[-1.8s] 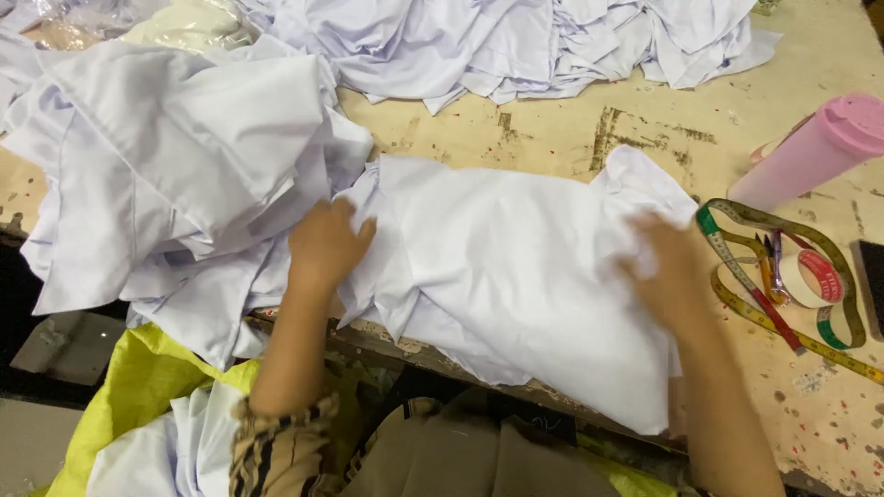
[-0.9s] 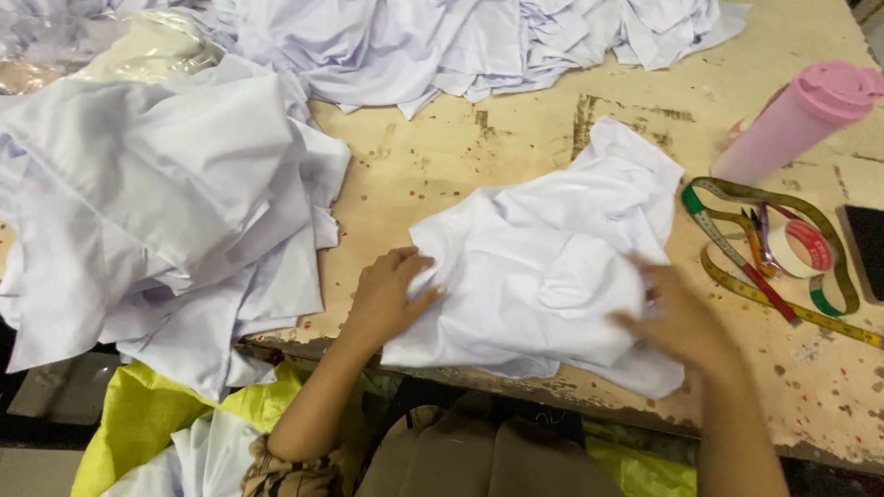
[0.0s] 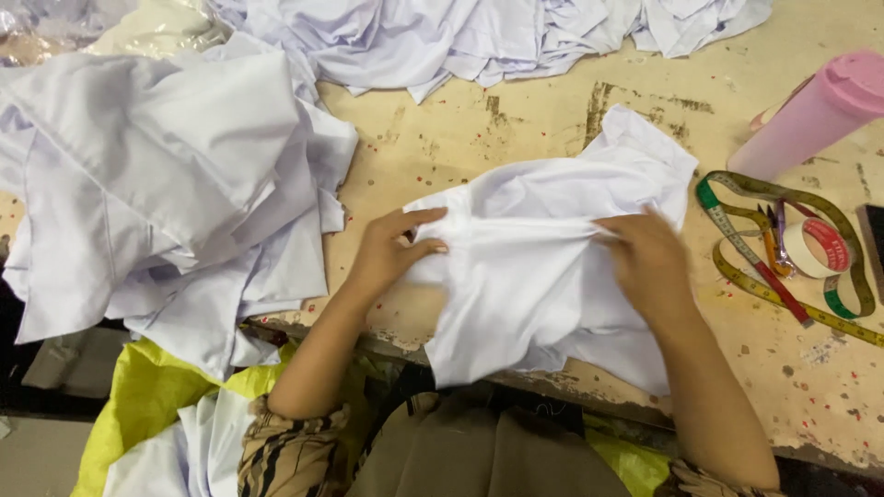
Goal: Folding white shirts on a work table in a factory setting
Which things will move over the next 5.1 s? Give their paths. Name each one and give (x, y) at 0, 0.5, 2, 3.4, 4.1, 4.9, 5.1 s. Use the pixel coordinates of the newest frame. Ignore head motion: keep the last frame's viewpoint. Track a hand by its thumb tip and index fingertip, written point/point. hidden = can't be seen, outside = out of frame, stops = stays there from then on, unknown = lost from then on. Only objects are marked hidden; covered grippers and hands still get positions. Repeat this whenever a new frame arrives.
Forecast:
white shirt: (559, 262) (562, 250) (548, 268) (539, 275) (541, 282) (457, 184) (466, 235)
left hand: (449, 244)/(446, 205) (479, 275)/(483, 265) (449, 270)/(446, 226) (438, 295)/(436, 305) (465, 299)/(469, 293) (358, 175)/(368, 180) (364, 234)/(379, 235)
right hand: (608, 237)/(597, 224) (512, 273)/(499, 257) (506, 269)/(492, 267) (496, 256)/(495, 251) (518, 247)/(514, 246) (630, 142)/(629, 141) (706, 222)/(668, 212)

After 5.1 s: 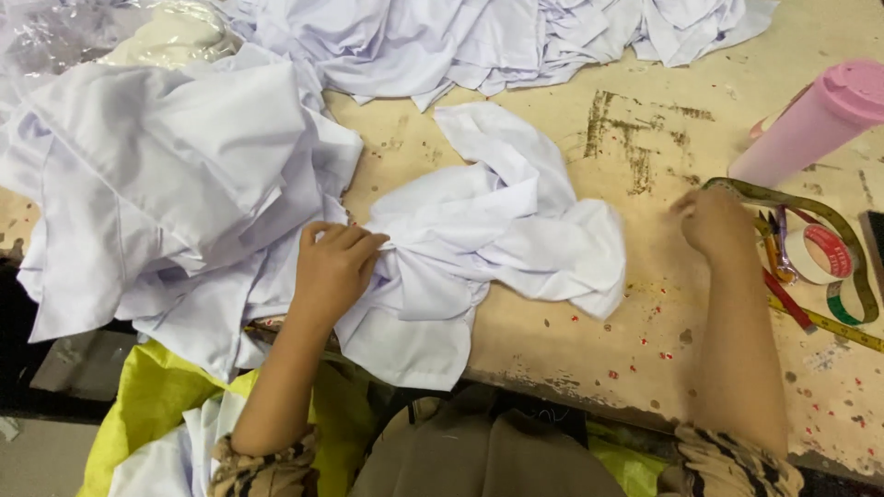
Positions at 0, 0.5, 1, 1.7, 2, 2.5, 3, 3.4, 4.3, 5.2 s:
white shirt: (470, 242) (477, 241) (493, 242) (492, 236) (492, 235) (495, 251) (499, 254) (503, 260) (458, 234) (462, 197)
left hand: (369, 241)/(384, 242) (409, 261)/(415, 253) (407, 260)/(418, 250) (403, 258)/(414, 250) (407, 260)/(417, 255) (405, 232)/(416, 236) (415, 256)/(425, 256) (416, 281)/(425, 252) (444, 102)/(456, 96) (454, 212)/(460, 208)
right hand: (709, 228)/(671, 219) (633, 206)/(627, 191) (538, 247)/(535, 239) (543, 282)/(543, 275) (497, 290)/(487, 254) (528, 275)/(528, 258) (563, 262)/(553, 263) (546, 267)/(544, 266) (443, 326)/(441, 301) (637, 180)/(619, 176)

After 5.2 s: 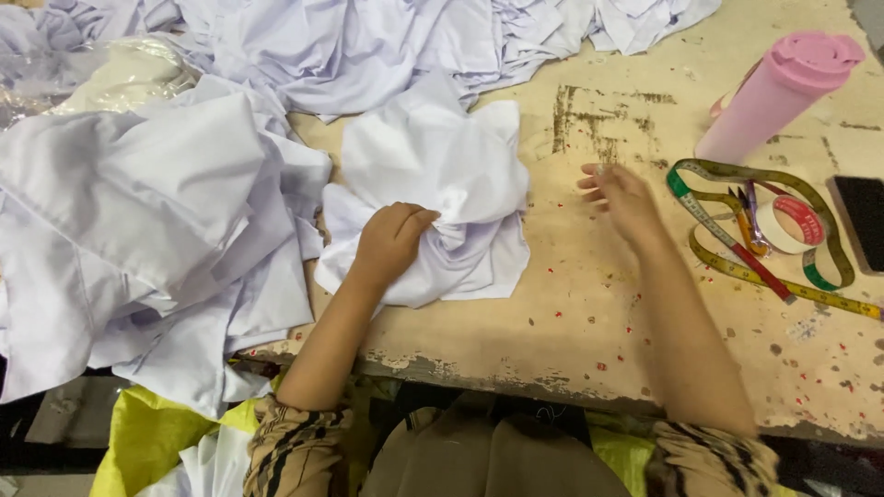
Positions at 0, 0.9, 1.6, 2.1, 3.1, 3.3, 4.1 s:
white shirt: (431, 204) (462, 219) (468, 241) (461, 245) (468, 245) (469, 241) (466, 248)
left hand: (426, 221)/(431, 215) (410, 211)/(416, 207) (398, 197)/(399, 194) (400, 199)/(403, 197) (396, 196)/(401, 194) (388, 194)/(391, 193) (383, 205)/(386, 208)
right hand: (602, 171)/(585, 168) (566, 207)/(568, 219) (612, 159)/(669, 108) (525, 236)/(534, 228) (573, 245)/(575, 243) (589, 210)/(598, 204) (517, 172)/(530, 166)

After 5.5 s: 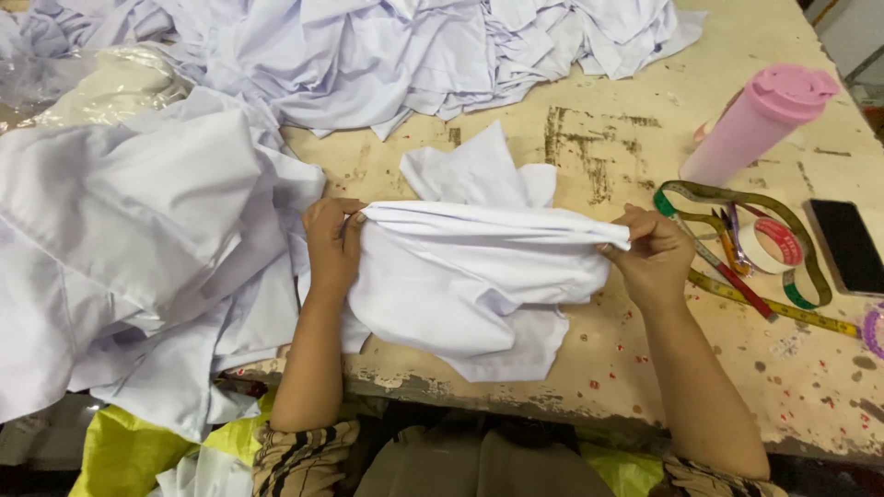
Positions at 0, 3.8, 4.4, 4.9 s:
right hand: (592, 245)/(629, 245) (507, 258)/(498, 260) (504, 266)/(500, 242) (603, 201)/(606, 192)

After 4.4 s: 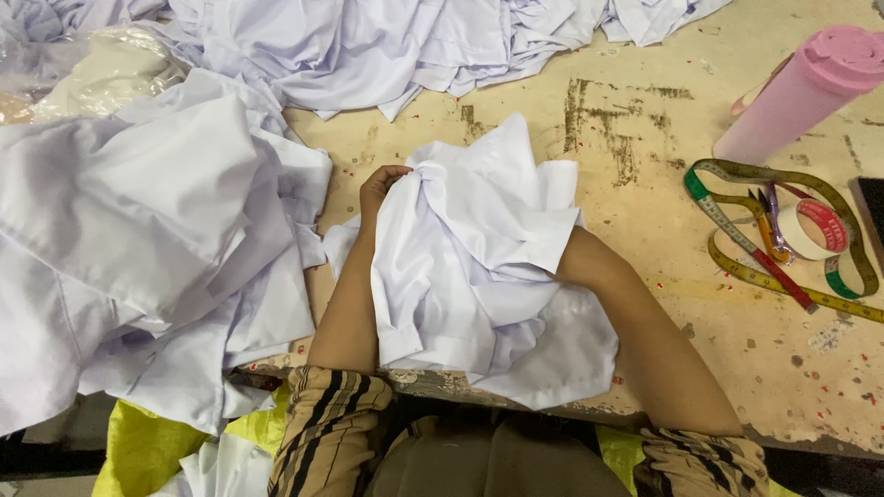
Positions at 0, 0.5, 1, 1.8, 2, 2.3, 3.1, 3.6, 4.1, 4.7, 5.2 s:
white shirt: (483, 262) (487, 263) (485, 253) (464, 244) (466, 243) (493, 236) (484, 246) (499, 278) (552, 216) (544, 254) (546, 285)
right hand: (523, 259)/(518, 233) (631, 187)/(634, 175) (623, 199)/(615, 193) (493, 328)/(484, 332) (461, 339)/(435, 276) (551, 182)/(570, 165) (453, 336)/(441, 334) (563, 203)/(553, 182) (797, 111)/(853, 76) (626, 263)/(621, 226) (717, 286)/(721, 288)

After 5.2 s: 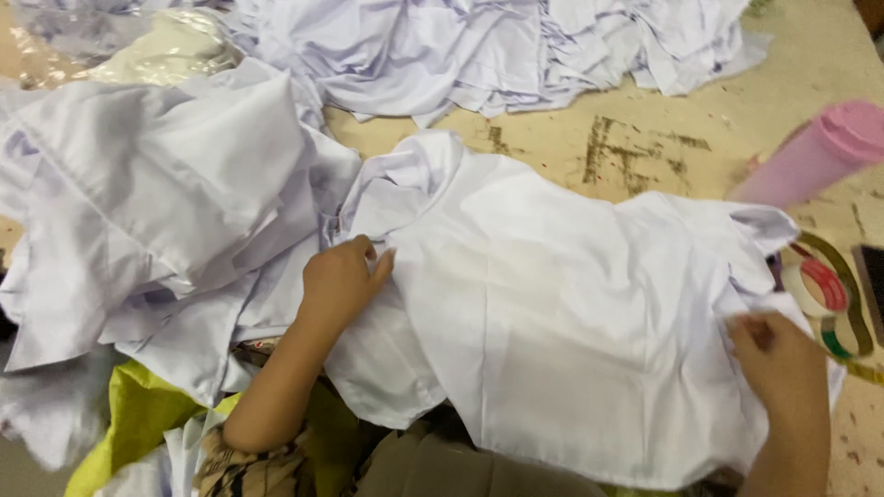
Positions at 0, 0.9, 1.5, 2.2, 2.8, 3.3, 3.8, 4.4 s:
white shirt: (559, 304) (569, 302) (569, 294) (565, 295) (555, 294) (545, 297) (537, 299) (531, 304)
left hand: (389, 256)/(368, 263) (422, 254)/(399, 245) (402, 229)/(405, 224) (397, 228)/(395, 222) (395, 243)/(401, 224) (470, 256)/(473, 218) (443, 239)/(426, 230) (628, 212)/(642, 209)
right hand: (726, 327)/(729, 331) (530, 231)/(524, 214) (417, 220)/(413, 217) (449, 208)/(442, 185) (498, 316)/(486, 280) (641, 243)/(660, 231) (624, 246)/(630, 236) (670, 228)/(672, 220)

